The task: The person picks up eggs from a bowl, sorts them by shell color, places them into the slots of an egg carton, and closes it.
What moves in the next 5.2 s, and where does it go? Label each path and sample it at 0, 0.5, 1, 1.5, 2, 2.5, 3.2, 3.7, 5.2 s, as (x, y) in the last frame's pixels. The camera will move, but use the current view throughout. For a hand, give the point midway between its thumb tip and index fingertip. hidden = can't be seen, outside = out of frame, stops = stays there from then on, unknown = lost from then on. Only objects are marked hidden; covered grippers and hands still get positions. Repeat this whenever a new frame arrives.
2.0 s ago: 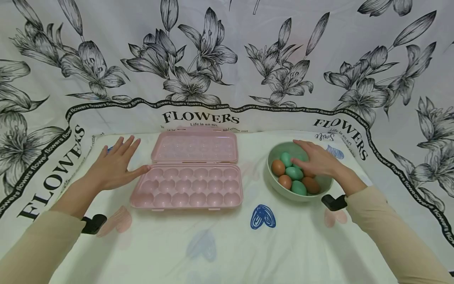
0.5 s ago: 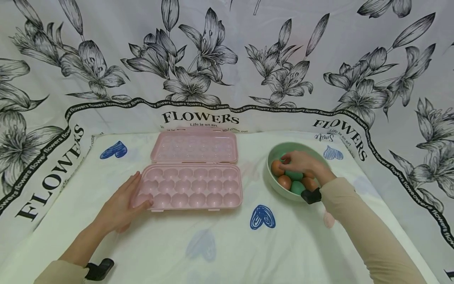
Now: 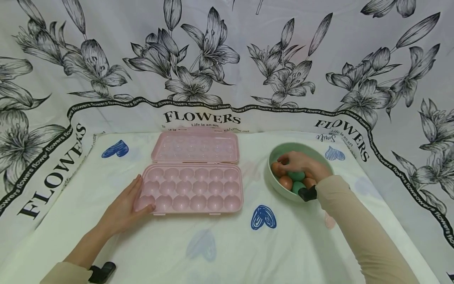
brown egg: (278, 168) (278, 168) (278, 169) (282, 165) (276, 156) (246, 155) (210, 157) (192, 162) (155, 171)
right hand: (273, 163) (272, 165) (271, 167) (275, 162) (269, 154) (239, 154) (202, 157) (184, 161) (146, 170)

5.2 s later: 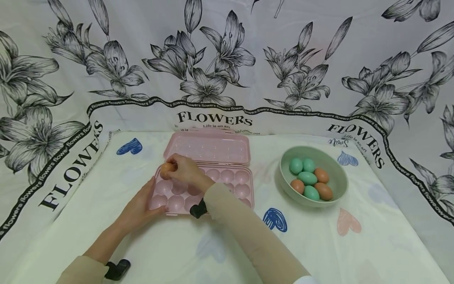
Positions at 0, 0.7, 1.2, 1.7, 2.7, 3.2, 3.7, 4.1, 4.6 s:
right hand: (160, 168) (160, 171) (167, 166) (181, 157) (243, 137) (271, 144) (284, 161) (292, 172) (292, 180)

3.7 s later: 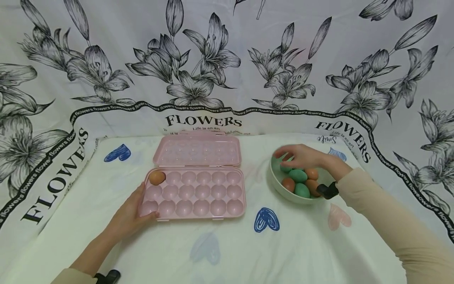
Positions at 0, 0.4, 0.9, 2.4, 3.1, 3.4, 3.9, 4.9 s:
brown egg: (288, 185) (288, 185) (288, 185) (283, 180) (285, 178) (286, 172) (288, 167) (253, 156)
right hand: (273, 161) (281, 171) (282, 179) (276, 180) (280, 178) (282, 172) (282, 166) (248, 157)

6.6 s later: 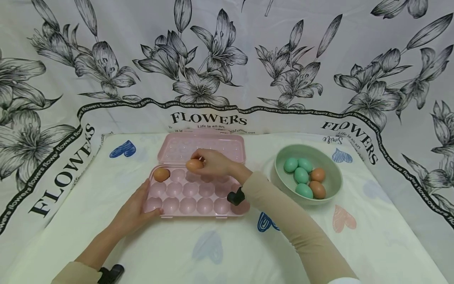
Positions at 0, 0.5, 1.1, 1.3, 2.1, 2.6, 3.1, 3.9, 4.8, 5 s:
brown egg: (195, 165) (181, 167) (178, 171) (177, 172) stops
right hand: (186, 167) (172, 170) (169, 173) (169, 174) (169, 175) (175, 170) (193, 157) (249, 138) (296, 151) (301, 155)

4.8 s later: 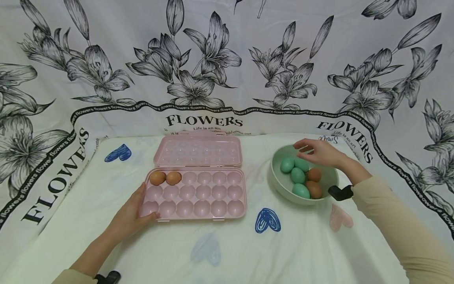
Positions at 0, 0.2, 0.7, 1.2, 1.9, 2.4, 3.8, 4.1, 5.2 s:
brown egg: (314, 175) (314, 175) (314, 175) (313, 175) (305, 179) (304, 179) (296, 160) (285, 154) (224, 161)
right hand: (292, 151) (296, 155) (303, 163) (307, 168) (302, 177) (300, 179) (288, 160) (276, 155) (217, 163)

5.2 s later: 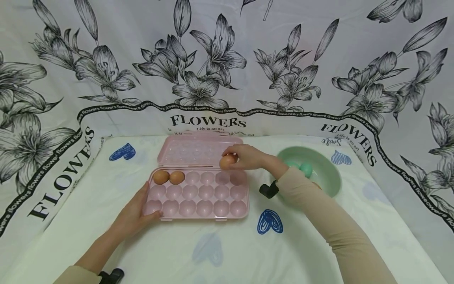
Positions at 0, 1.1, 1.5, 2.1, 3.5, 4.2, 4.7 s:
brown egg: (228, 162) (198, 170) (194, 172) (192, 177) stops
right hand: (220, 163) (189, 172) (184, 175) (183, 175) (200, 165) (249, 150) (279, 157)

